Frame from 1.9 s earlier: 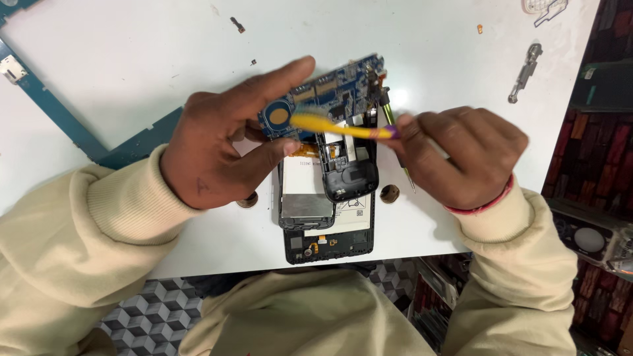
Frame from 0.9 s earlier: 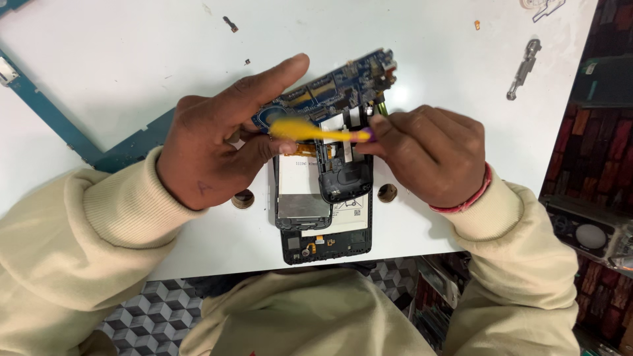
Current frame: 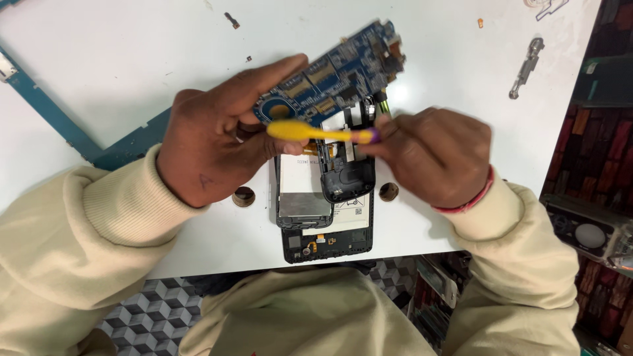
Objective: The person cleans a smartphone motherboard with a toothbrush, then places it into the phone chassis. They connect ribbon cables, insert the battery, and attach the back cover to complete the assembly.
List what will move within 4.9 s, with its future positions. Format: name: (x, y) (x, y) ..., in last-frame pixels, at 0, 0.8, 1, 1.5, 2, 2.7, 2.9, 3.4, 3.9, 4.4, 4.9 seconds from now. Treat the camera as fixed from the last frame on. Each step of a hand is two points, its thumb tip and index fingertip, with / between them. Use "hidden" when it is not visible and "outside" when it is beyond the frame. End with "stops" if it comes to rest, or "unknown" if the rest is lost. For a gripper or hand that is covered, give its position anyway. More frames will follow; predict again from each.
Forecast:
blue phone motherboard: (331, 79) (316, 62) (308, 65) (303, 91) (316, 71) (323, 89) (319, 102) (353, 113) (370, 111) (377, 157) (391, 158)
yellow and purple toothbrush: (356, 135) (386, 114) (384, 118) (378, 138) (394, 104) (444, 49) (437, 59) stops
black phone back frame: (346, 158) (346, 158) (346, 158) (346, 158) (346, 158) (346, 158) (346, 158) (346, 158) (346, 158) (343, 121) (337, 133)
left hand: (300, 138)/(300, 55) (299, 137)/(299, 52) (292, 145)/(295, 88) (292, 153)/(292, 116) (288, 129)/(291, 74) (251, 106)/(229, 16) (250, 95)/(232, 11) (286, 133)/(292, 74) (298, 135)/(307, 107) (296, 164)/(319, 124) (309, 165)/(321, 137)
right hand: (358, 145)/(392, 138) (383, 121)/(411, 110) (385, 125)/(412, 111) (372, 145)/(405, 129) (395, 108)/(425, 104) (449, 70)/(462, 53) (408, 90)/(438, 49) (389, 130)/(425, 84) (416, 122)/(432, 64) (408, 137)/(438, 154) (418, 121)/(442, 116)

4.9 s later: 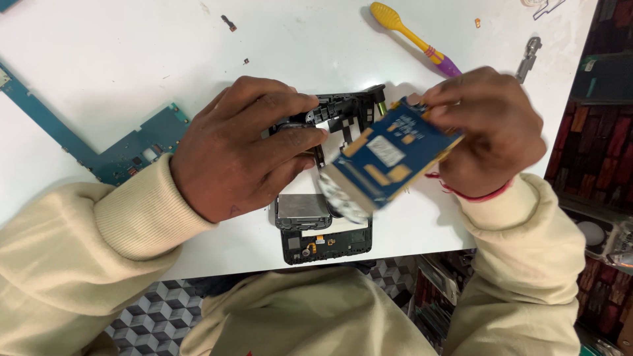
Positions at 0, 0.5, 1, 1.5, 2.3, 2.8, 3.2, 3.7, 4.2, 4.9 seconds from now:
blue phone motherboard: (391, 158) (444, 52) (379, 83) (348, 127) (342, 92) (374, 133) (371, 116) (414, 125) (333, 183) (299, 176)
black phone back frame: (334, 133) (336, 158) (332, 144) (319, 138) (313, 115) (355, 143) (375, 122) (336, 111) (259, 46) (249, 16)
left hand: (308, 166)/(319, 138) (308, 159)/(312, 135) (304, 149)/(299, 133) (302, 143)/(297, 126) (301, 131)/(287, 114) (326, 138)/(303, 110) (321, 144)/(302, 73) (290, 105)/(284, 79) (264, 83)/(244, 20) (288, 134)/(293, 115)
right hand: (417, 120)/(441, 115) (484, 94)/(486, 41) (433, 125)/(450, 91) (390, 174)/(402, 168) (367, 200)/(375, 102) (368, 162)/(386, 124) (408, 156)/(415, 113) (396, 142)/(418, 117) (355, 200)/(361, 193) (306, 228)/(313, 198)

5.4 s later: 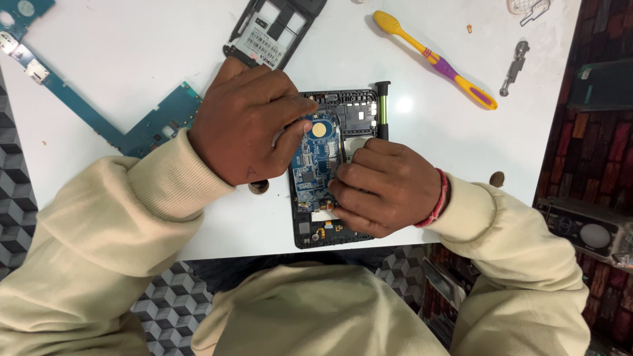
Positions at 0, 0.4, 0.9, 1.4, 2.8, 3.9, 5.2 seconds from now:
blue phone motherboard: (316, 161) (320, 157) (319, 157) (320, 111) (356, 75) (347, 80) (391, 92)
phone front housing with silver screen: (315, 163) (319, 158) (319, 158) (319, 111) (323, 102) (322, 106) (330, 99)
left hand: (306, 124)/(311, 113) (310, 130)/(313, 102) (309, 133)/(308, 109) (292, 88)/(296, 38) (299, 100)/(290, 47) (304, 107)/(291, 48) (306, 106)/(298, 47)
right hand: (335, 206)/(338, 188) (351, 199)/(344, 192) (360, 194)/(348, 189) (371, 151)/(371, 131) (387, 116)/(393, 67) (390, 122)/(398, 75) (415, 112)/(439, 92)

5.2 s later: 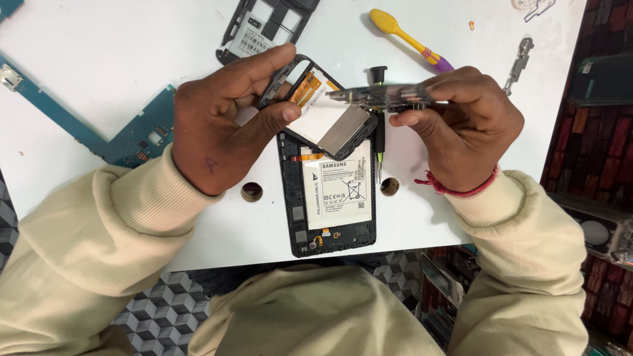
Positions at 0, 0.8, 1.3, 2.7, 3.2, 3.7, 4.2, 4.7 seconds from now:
blue phone motherboard: (384, 96) (334, 104) (322, 108) (335, 115) (338, 118) (333, 125) (327, 105) (349, 143)
phone front housing with silver screen: (318, 107) (318, 119) (320, 110) (334, 118) (338, 120) (333, 127) (327, 107) (349, 145)
left hand: (295, 112)/(286, 52) (297, 125)/(288, 54) (288, 107)/(285, 58) (291, 117)/(305, 70) (293, 121)/(309, 81) (290, 122)/(295, 67) (285, 112)/(282, 84) (315, 182)/(337, 135)
right hand: (408, 116)/(433, 95) (380, 123)/(379, 91) (366, 138)/(366, 98) (377, 163)/(396, 92) (378, 161)/(384, 130) (373, 168)/(384, 158) (398, 137)/(398, 107) (392, 114)/(392, 103)

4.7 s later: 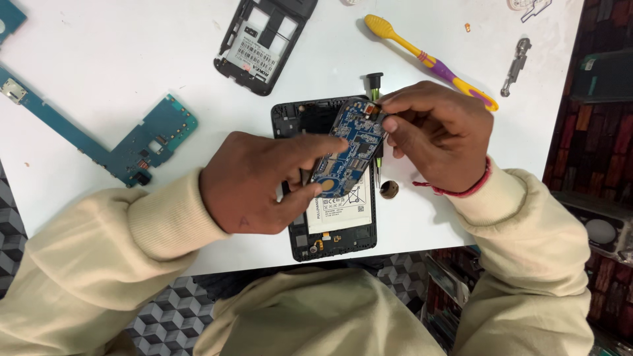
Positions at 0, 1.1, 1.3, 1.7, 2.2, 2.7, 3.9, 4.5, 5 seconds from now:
blue phone motherboard: (348, 150) (333, 171) (333, 170) (334, 171) (335, 173) (336, 175) (332, 169) stops
phone front housing with silver screen: (348, 152) (333, 172) (333, 172) (334, 173) (335, 175) (336, 177) (332, 171) stops
teal C-shaped circuit board: (75, 134) (75, 134) (75, 134) (75, 134) (75, 134) (75, 134) (75, 134) outside (336, 36)
left hand: (315, 191)/(336, 145) (325, 212)/(338, 113) (328, 215)/(334, 118) (335, 211)/(326, 128) (326, 223)/(328, 131) (322, 222)/(329, 131) outside outside (370, 62)/outside
right hand: (391, 120)/(391, 110) (351, 179)/(347, 163) (356, 178)/(349, 165) (361, 175)/(350, 164) (376, 170)/(390, 174) (369, 165)/(372, 161) (391, 110)/(385, 76) (383, 106)/(381, 74) (380, 233)/(399, 161)

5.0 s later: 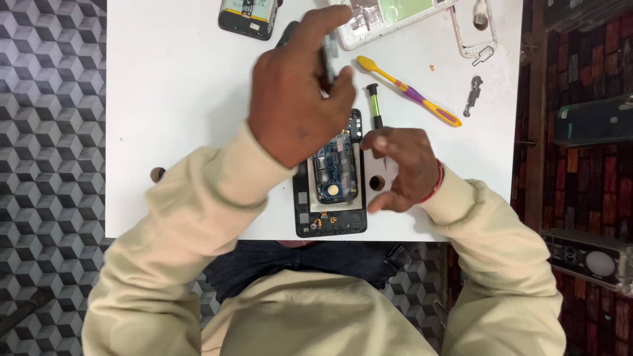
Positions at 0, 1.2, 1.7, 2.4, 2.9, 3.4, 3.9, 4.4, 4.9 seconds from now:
blue phone motherboard: (334, 166) (309, 154) (180, 101) stops
phone front housing with silver screen: (334, 168) (308, 156) (179, 103) stops
teal C-shaped circuit board: (328, 54) (435, 63) (354, 79) (352, 120) (351, 93) (345, 118) (349, 153) (361, 156) (365, 173)
left hand: (349, 69)/(344, 9) (305, 145)/(293, 119) (168, 76)/(164, 64) (292, 135)/(293, 103) (277, 100)/(281, 65) (273, 84)/(266, 59) (294, 102)/(291, 89) (304, 129)/(314, 104) (313, 142)/(329, 128)
right hand: (367, 208)/(374, 139) (431, 84)/(432, 71) (391, 136)/(380, 124) (393, 141)/(373, 109) (394, 109)/(387, 66) (377, 169)/(349, 110) (374, 183)/(346, 145) (383, 189)/(371, 176) (382, 196)/(370, 195)

